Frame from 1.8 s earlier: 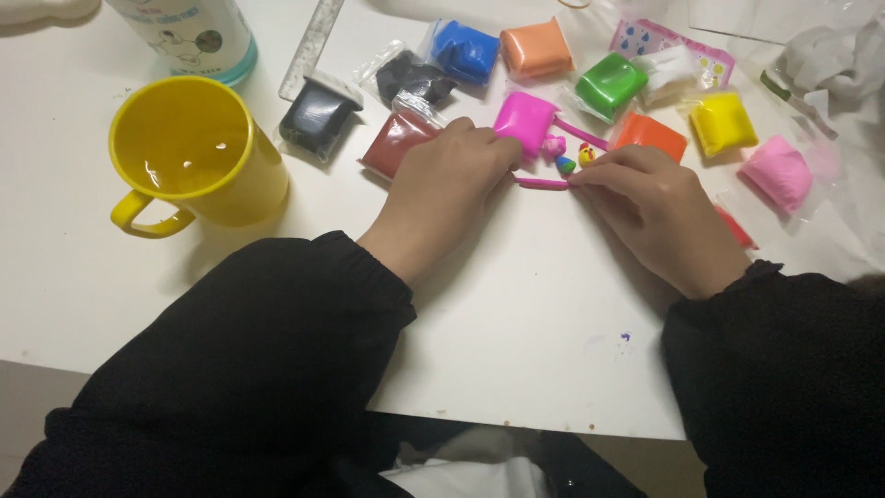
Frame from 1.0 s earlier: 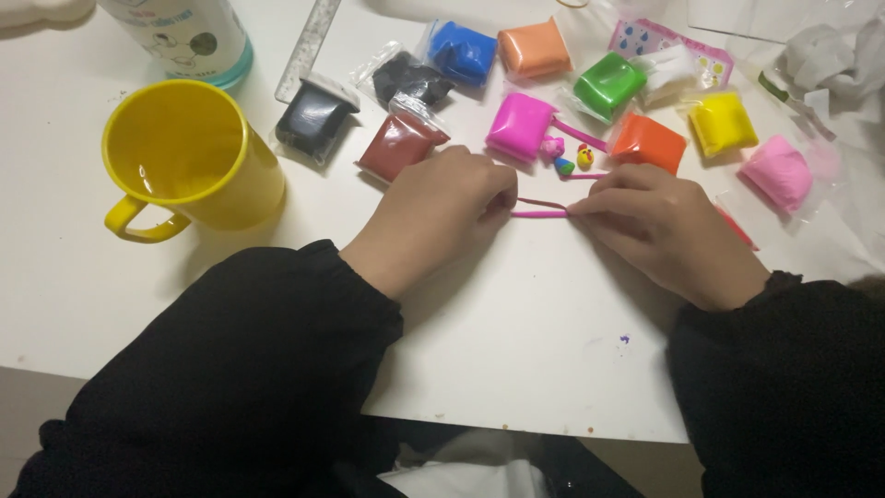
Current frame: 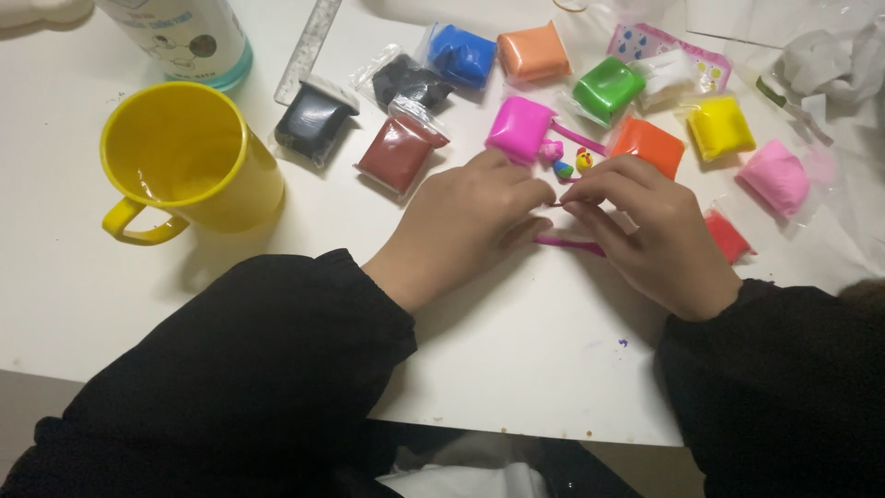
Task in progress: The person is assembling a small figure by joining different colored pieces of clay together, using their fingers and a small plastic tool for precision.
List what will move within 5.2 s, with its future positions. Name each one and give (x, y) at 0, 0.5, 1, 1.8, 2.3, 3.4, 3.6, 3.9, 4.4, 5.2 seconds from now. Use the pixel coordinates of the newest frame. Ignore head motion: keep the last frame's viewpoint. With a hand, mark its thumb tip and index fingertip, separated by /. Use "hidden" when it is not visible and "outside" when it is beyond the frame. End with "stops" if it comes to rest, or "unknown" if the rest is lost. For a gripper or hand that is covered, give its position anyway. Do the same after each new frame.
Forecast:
blue and green clay figure: (563, 172) (560, 167) (575, 181) (573, 195) (577, 188) (579, 188) (579, 189) (579, 189) (566, 199) (565, 199)
thin brown clay strip: (556, 205) (547, 178) (549, 182) (552, 188) (557, 187) (560, 193) (552, 199) (549, 204) (552, 219) (554, 221)
left hand: (544, 227)/(535, 209) (539, 184)/(544, 198) (538, 187)/(534, 196) (549, 193)/(558, 198) (546, 196)/(560, 190) (547, 192)/(564, 190) (532, 187)/(568, 172) (541, 186)/(564, 190) (559, 198)/(555, 226) (557, 194)/(562, 221)
right hand: (569, 208)/(570, 198) (563, 173)/(570, 167) (583, 194)/(577, 179) (575, 217)/(582, 182) (580, 207)/(590, 179) (581, 206)/(590, 177) (581, 207)/(589, 179) (580, 207)/(591, 176) (567, 214)/(576, 191) (564, 223)/(576, 192)

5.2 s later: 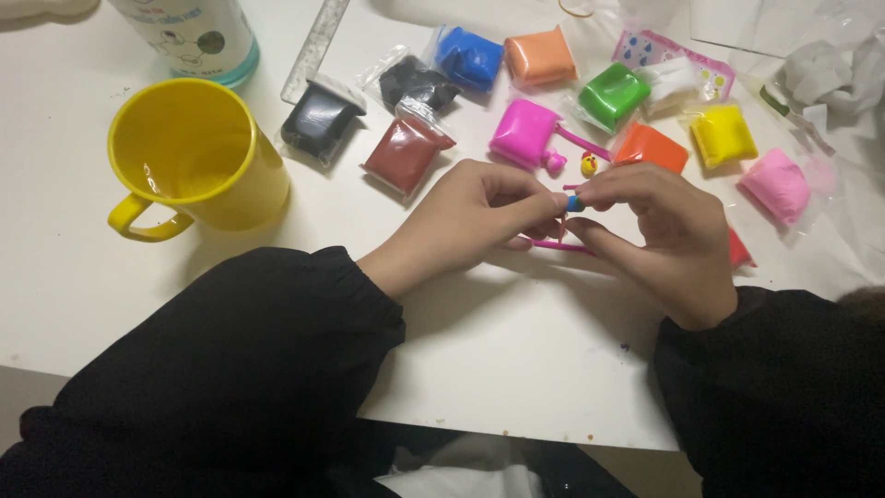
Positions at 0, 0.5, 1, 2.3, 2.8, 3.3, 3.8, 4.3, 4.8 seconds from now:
left hand: (567, 199)/(569, 226) (564, 201)/(576, 223) (563, 205)/(578, 218) (561, 202)/(575, 216) (565, 214)/(576, 205) (559, 198)/(565, 187) (565, 206)/(568, 210) (570, 221)/(562, 206) (556, 214)/(548, 199)
right hand: (571, 227)/(584, 197) (564, 225)/(586, 193) (572, 214)/(583, 197) (570, 218)/(575, 198) (572, 217)/(576, 206) (572, 215)/(579, 198) (577, 222)/(583, 206) (576, 235)/(591, 205) (580, 211)/(579, 194)

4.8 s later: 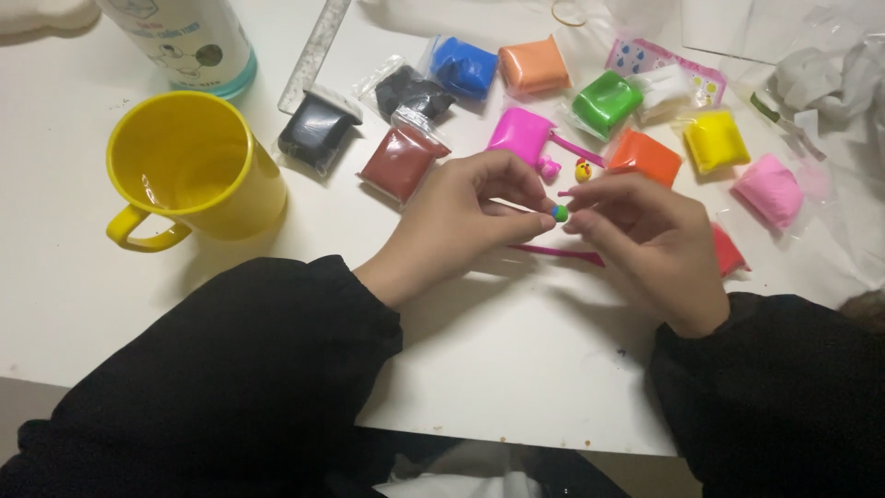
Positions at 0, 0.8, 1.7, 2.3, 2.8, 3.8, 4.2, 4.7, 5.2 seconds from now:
blue and green clay figure: (560, 213) (574, 215) (582, 211) (589, 209) (587, 207) (630, 164) (639, 182) (734, 124) (615, 149)
left hand: (549, 221)/(540, 207) (566, 226)/(570, 225) (553, 222)/(555, 207) (569, 219)/(570, 211) (572, 222)/(574, 216) (559, 220)/(562, 204) (554, 214)/(556, 203) (555, 217)/(557, 211) (541, 211)/(535, 211)
right hand: (573, 218)/(572, 201) (571, 230)/(575, 201) (576, 230)/(575, 197) (575, 233)/(577, 194) (582, 221)/(577, 193) (627, 184)/(631, 151) (624, 195)/(628, 155) (736, 133)/(710, 128) (602, 163)/(615, 141)

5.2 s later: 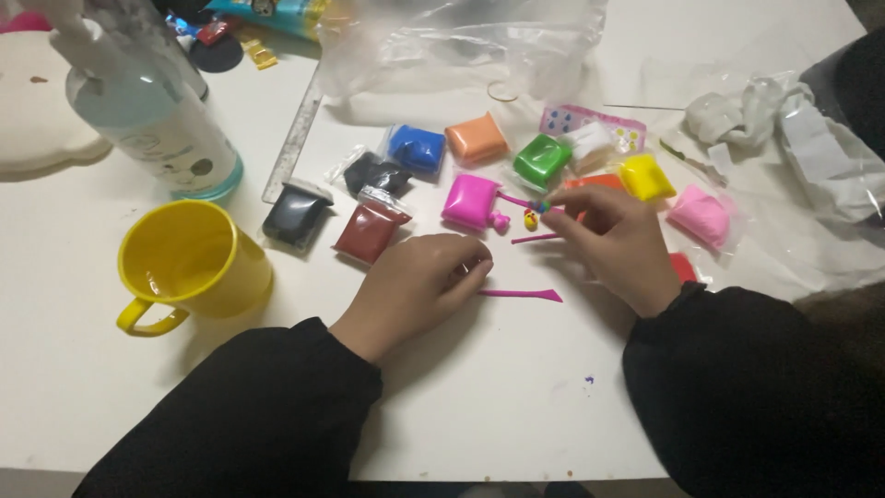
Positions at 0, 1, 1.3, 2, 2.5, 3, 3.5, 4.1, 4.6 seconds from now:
blue and green clay figure: (542, 208) (519, 234) stops
red clay packet: (682, 268) (682, 268) (659, 279) (515, 249) (520, 264) (520, 257) (510, 288) (537, 370) (525, 349)
magenta clay packet: (470, 199) (437, 183) (435, 182) (423, 191) stops
left hand: (486, 266)/(484, 266) (429, 229)/(459, 191) (442, 223)/(454, 187) (524, 259)/(530, 237) (530, 279)/(533, 247) (526, 272)/(527, 237) (516, 260)/(494, 258) (529, 318)/(545, 326) (518, 296)/(523, 307)
right hand: (537, 219)/(545, 200) (667, 224)/(659, 215) (638, 300)/(654, 237) (518, 300)/(551, 198) (553, 245)/(545, 237) (557, 244)/(550, 240) (549, 266)/(542, 270) (542, 322)/(573, 351) (545, 311)/(573, 342)

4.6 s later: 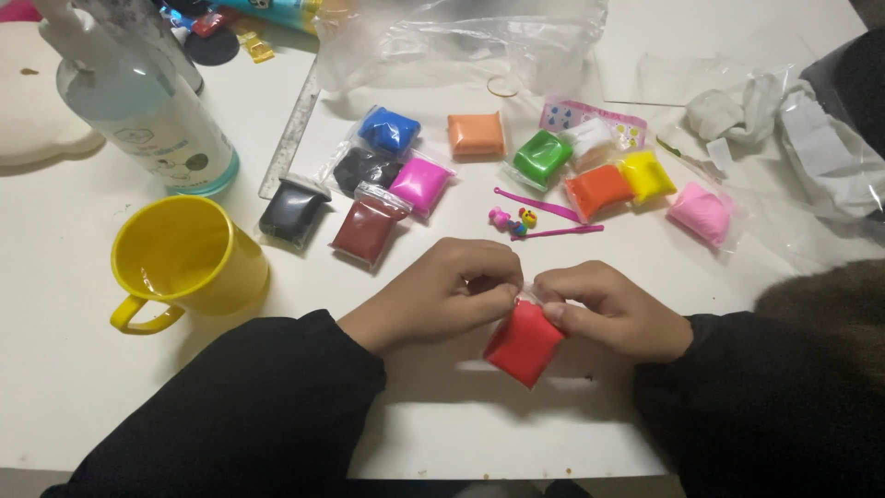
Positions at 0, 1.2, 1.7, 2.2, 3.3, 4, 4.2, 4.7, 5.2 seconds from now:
red clay packet: (524, 342) (504, 281) (507, 279) (504, 280) (500, 287) (499, 287) (499, 287) (393, 161) (371, 154)
left hand: (517, 290)/(522, 300) (532, 292)/(516, 258) (528, 320)/(510, 278) (524, 320)/(509, 278) (515, 331)/(501, 288) (516, 332)/(499, 290) (515, 331)/(500, 290) (424, 183)/(379, 131) (385, 174)/(337, 106)
right hand: (543, 304)/(572, 335) (550, 275)/(556, 301) (530, 230)/(533, 204) (533, 221)/(535, 205) (527, 276)/(522, 299) (527, 278)/(527, 302) (527, 279)/(529, 305) (536, 167)/(543, 171) (515, 109)/(522, 110)

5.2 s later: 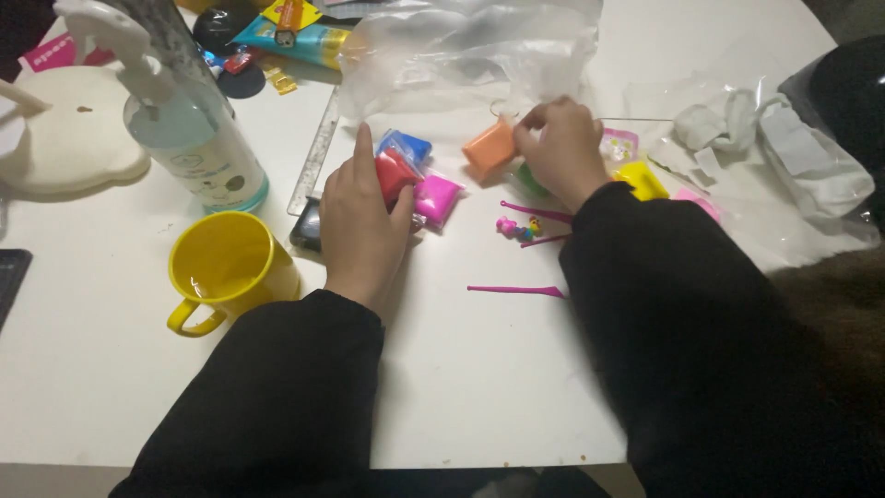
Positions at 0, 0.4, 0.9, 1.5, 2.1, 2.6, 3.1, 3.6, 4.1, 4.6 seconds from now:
pink flat-tipped sculpting tool: (517, 289) (517, 289) (517, 289) (517, 289) (517, 289) (517, 289) (500, 290) (594, 200) (541, 211) (533, 211)
peach clay packet: (489, 148) (508, 186) (516, 193) (499, 206) (498, 222) (485, 220) (480, 230) (490, 231) stops
left hand: (406, 189)/(364, 131) (533, 263)/(522, 247) (502, 234)/(504, 263) (503, 234)/(481, 263) (514, 252)/(501, 176) (517, 237)/(489, 179) (524, 266)/(490, 187) (526, 258)/(492, 232) (519, 253)/(490, 230) (516, 246)/(499, 229)
right hand: (519, 128)/(525, 129) (544, 185)/(549, 188) (507, 244)/(511, 240) (516, 225)/(516, 235) (526, 207)/(529, 216) (550, 194)/(552, 189) (502, 294)/(499, 285) (595, 207)/(606, 206) (560, 229)/(565, 234) (541, 237)/(542, 241)

